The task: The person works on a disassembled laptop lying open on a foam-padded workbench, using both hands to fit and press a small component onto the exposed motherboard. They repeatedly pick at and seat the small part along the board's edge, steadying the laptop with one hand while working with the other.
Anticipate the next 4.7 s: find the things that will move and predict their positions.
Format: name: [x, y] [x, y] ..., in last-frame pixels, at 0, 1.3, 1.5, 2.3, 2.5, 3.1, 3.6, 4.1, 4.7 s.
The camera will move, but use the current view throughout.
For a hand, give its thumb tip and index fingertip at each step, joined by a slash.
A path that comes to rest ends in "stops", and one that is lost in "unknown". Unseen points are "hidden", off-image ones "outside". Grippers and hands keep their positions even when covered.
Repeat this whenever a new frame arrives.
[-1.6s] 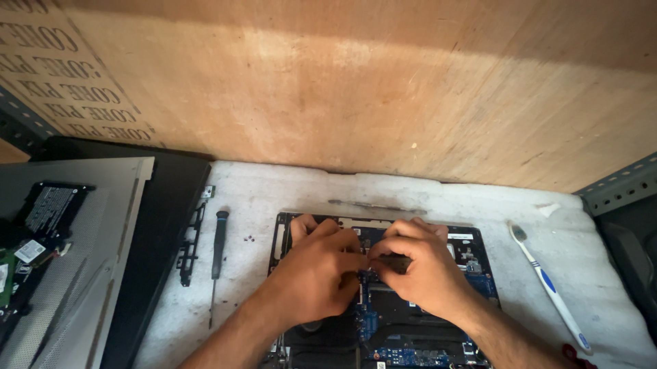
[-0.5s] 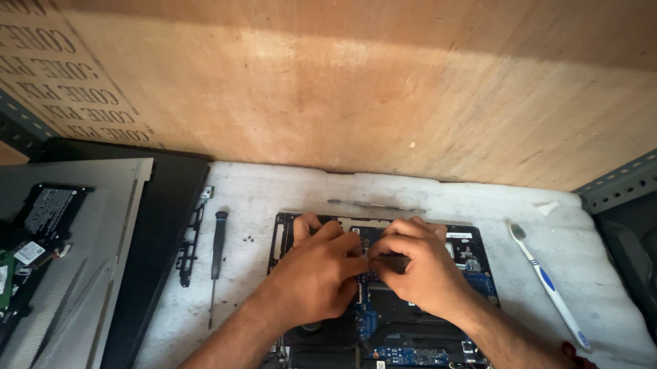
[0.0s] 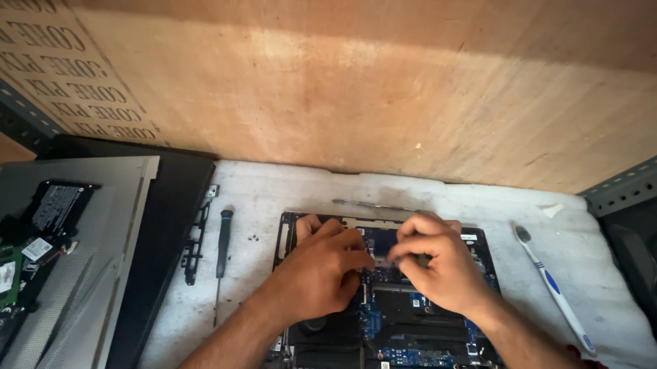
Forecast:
tiny dark laptop component: hidden hidden hidden hidden hidden [401, 248] [396, 257] [393, 264] [397, 269]
left hand: [348, 277]/[369, 274] [345, 274]/[367, 272] [346, 274]/[368, 274] [345, 273]/[366, 274] [345, 274]/[367, 274] [346, 277]/[368, 274] [350, 275]/[366, 270] [373, 266]/[383, 250] [387, 270]/[395, 267]
right hand: [400, 262]/[394, 263] [410, 241]/[400, 239] [404, 249]/[398, 244] [398, 254]/[393, 245] [395, 255]/[394, 249] [404, 253]/[403, 247] [404, 260]/[407, 253] [405, 264]/[404, 262] [407, 276]/[406, 272]

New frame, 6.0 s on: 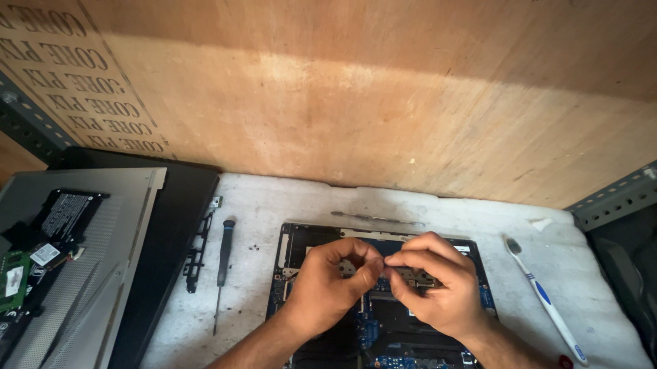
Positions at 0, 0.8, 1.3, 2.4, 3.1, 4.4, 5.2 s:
tiny dark laptop component: [384, 262] [385, 263] [378, 261] [381, 268] hidden [368, 273] [368, 271]
left hand: [378, 265]/[377, 266] [379, 267]/[380, 269] [376, 272]/[369, 271] [373, 273]/[374, 273] [362, 291]/[362, 290] [353, 280]/[361, 276] [348, 280]/[360, 279]
right hand: [389, 275]/[393, 258] [391, 274]/[393, 260] [388, 275]/[382, 260] [391, 275]/[387, 265] [398, 256]/[398, 247] [378, 282]/[375, 275] [377, 285]/[372, 276]

